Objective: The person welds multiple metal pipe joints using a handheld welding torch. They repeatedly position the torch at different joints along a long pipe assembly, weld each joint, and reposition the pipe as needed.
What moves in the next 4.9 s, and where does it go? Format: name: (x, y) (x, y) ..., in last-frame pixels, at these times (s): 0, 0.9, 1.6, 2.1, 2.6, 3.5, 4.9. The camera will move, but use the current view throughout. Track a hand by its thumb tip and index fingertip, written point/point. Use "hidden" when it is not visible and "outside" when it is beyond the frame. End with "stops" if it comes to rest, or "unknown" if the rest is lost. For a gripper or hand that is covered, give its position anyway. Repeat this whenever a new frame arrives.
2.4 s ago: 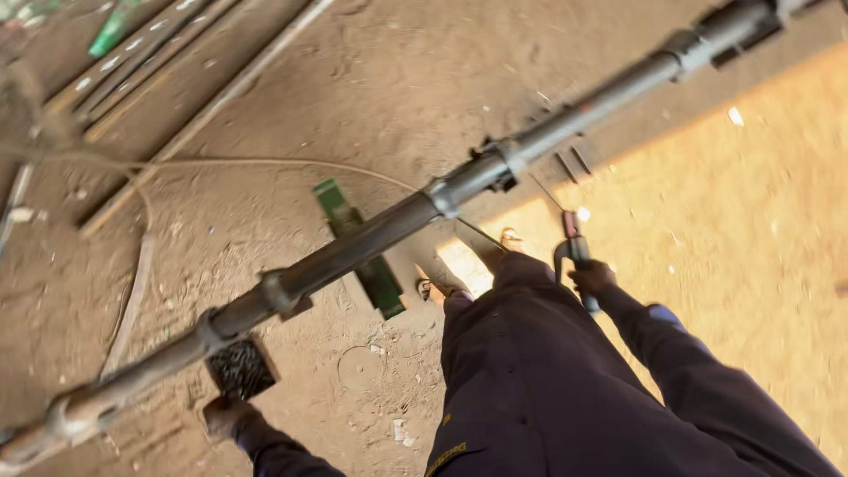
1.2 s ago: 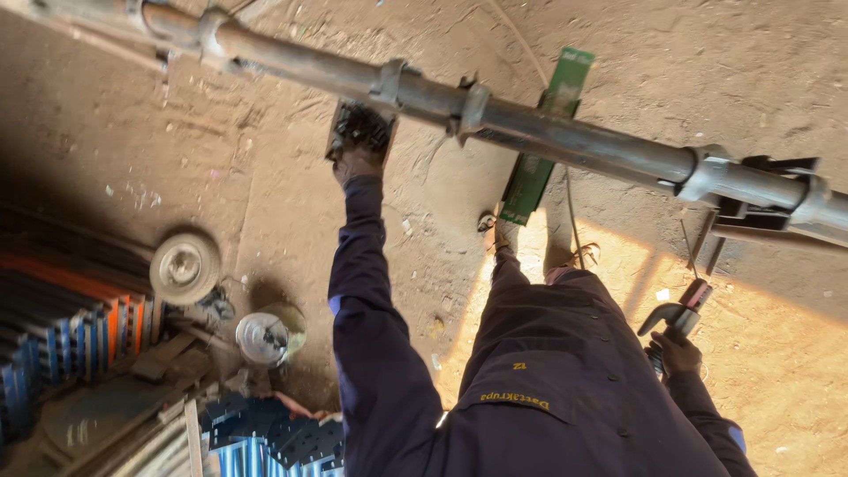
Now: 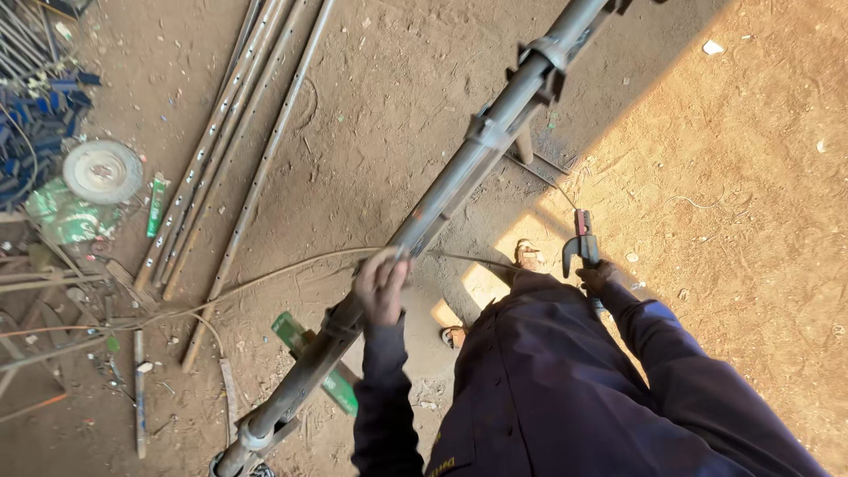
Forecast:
welding electrode holder with red jaws and rod: (586, 249) (652, 257) (642, 234) (648, 239) (645, 237) (541, 270) (518, 255)
long welding cable: (347, 252) (343, 237) (343, 233) (345, 232) (348, 233) (315, 264) (309, 262)
small steel lug: hidden (472, 131) (489, 103) (493, 104) (491, 105) (479, 111) (479, 111)
left hand: (400, 266)/(395, 250) (484, 147)/(453, 125) (473, 122)/(470, 114) (475, 125)/(472, 115) (476, 124)/(473, 121) (442, 231)/(415, 183) (448, 217)/(422, 176)
right hand: (568, 264)/(575, 263) (621, 256)/(624, 262) (613, 244)/(618, 249) (619, 246)/(624, 251) (617, 247)/(625, 246) (525, 296)/(544, 286) (501, 282)/(522, 274)

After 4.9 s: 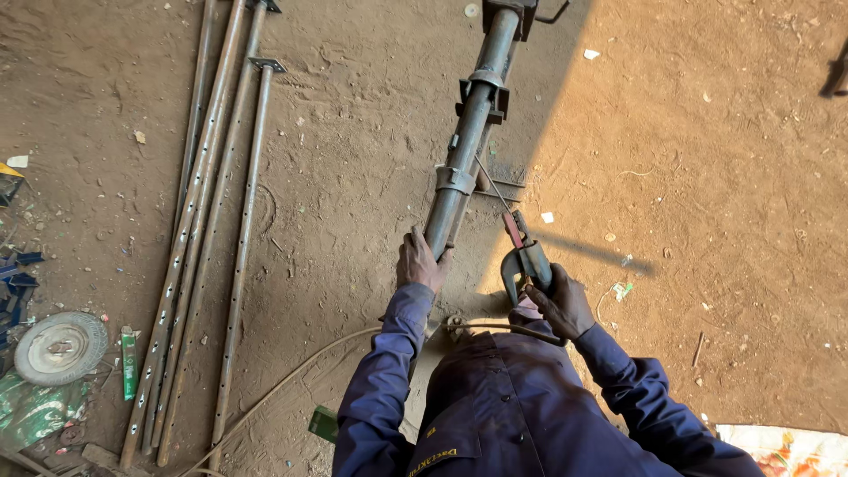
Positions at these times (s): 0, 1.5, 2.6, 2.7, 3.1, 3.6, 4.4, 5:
welding electrode holder with red jaws and rod: (531, 258) (541, 263) (514, 263) (514, 262) (519, 260) (519, 263) stops
long welding cable: (338, 342) (325, 361) stops
right hand: (528, 288)/(542, 275) (529, 294)/(544, 289) (503, 293)/(520, 285) (504, 293)/(520, 285) (508, 291)/(525, 282) (508, 292)/(525, 285) stops

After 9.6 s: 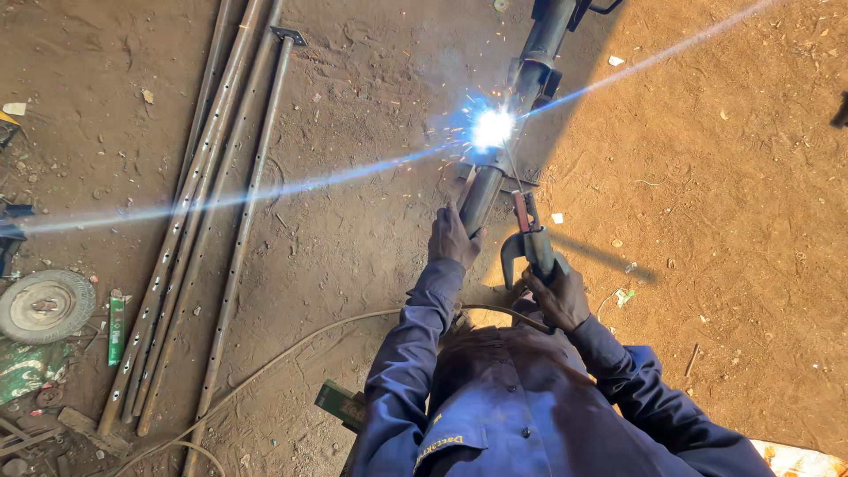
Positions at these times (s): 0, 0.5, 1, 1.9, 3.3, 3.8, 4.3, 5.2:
welding electrode holder with red jaws and rod: (535, 245) (563, 251) (596, 227) (587, 238) (566, 277) (560, 269) (555, 273) (553, 274)
long welding cable: (347, 319) (347, 317) (368, 309) (492, 275) (487, 296) stops
left hand: (484, 229)/(448, 194) (473, 233)/(436, 203) (474, 221)/(434, 190) (404, 316)/(372, 316) (435, 308)/(404, 285) stops
right hand: (525, 274)/(534, 265) (545, 273)/(557, 261) (588, 248)/(593, 240) (603, 249)/(587, 244) (587, 315)/(563, 260) (586, 300)/(553, 251) (582, 303)/(549, 255) (580, 306)/(548, 259)

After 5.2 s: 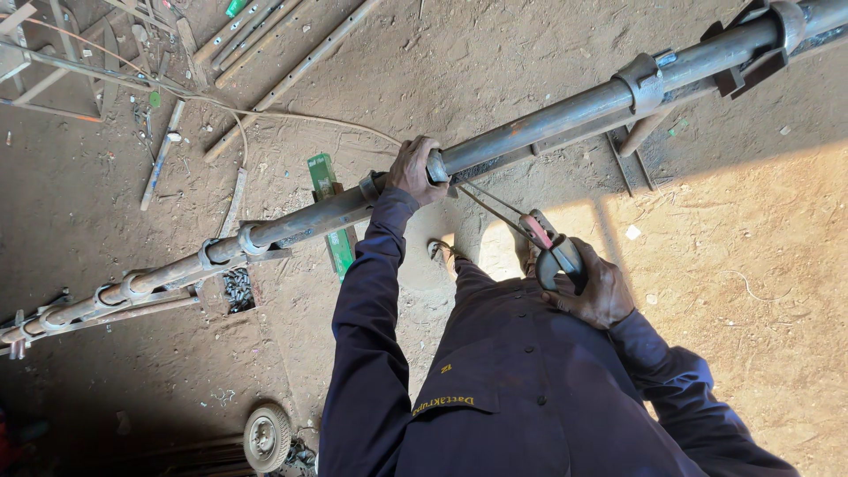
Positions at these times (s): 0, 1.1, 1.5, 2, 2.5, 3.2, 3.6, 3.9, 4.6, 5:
welding electrode holder with red jaws and rod: (558, 253) (563, 253) (558, 256) (554, 253) (553, 252) (551, 248) (570, 253) (611, 255) (638, 283) (597, 249)
long welding cable: (496, 213) (496, 216) (494, 214) (493, 213) (495, 215) (500, 220) (500, 219) (509, 234) (498, 290) (462, 281)
left hand: (445, 179)/(437, 147) (444, 176)/(436, 146) (445, 182)/(437, 147) (444, 177)/(436, 145) (437, 157)/(436, 149) (437, 175)/(434, 147) (443, 179)/(434, 145) (448, 176)/(442, 140) (471, 219)/(463, 185) (507, 287)/(505, 279)
right hand: (546, 296)/(569, 239) (549, 294)/(575, 241) (546, 298)/(572, 241) (540, 296)/(565, 239) (538, 295)/(561, 240) (535, 292)/(560, 235) (552, 292)/(572, 234) (583, 291)/(617, 243) (604, 317)/(634, 273) (594, 338)/(588, 245)

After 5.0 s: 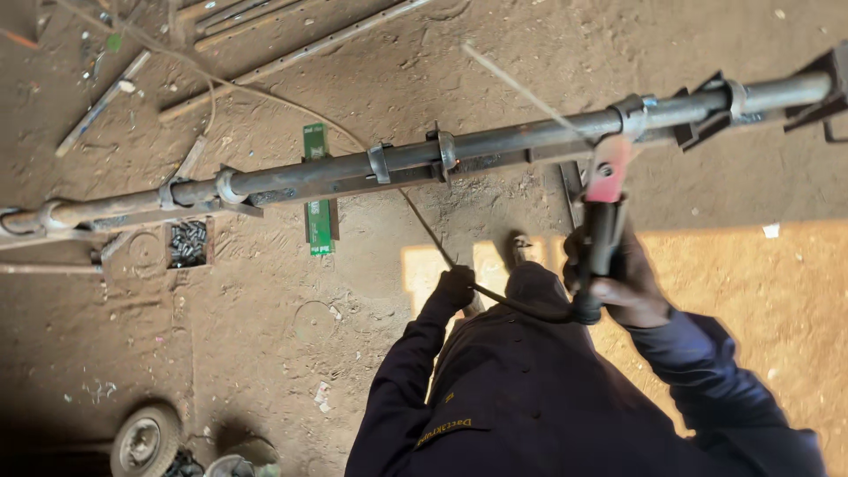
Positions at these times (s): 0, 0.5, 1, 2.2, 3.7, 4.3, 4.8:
welding electrode holder with red jaws and rod: (602, 219) (642, 80) (581, 80) (569, 79) (568, 195) (539, 225) (528, 225)
long welding cable: (448, 261) (469, 236) (492, 241) (497, 240) (411, 297) (395, 325) (394, 328)
left hand: (475, 287)/(474, 279) (509, 244)/(497, 256) (525, 266)/(520, 271) (536, 270)/(525, 274) (455, 302)/(444, 310) (440, 326)/(429, 333) (440, 330)/(430, 337)
right hand: (592, 290)/(589, 220) (650, 126)/(629, 58) (597, 98)/(567, 79) (587, 95)/(555, 81) (556, 246)/(582, 169) (519, 266)/(558, 201) (509, 267)/(550, 202)

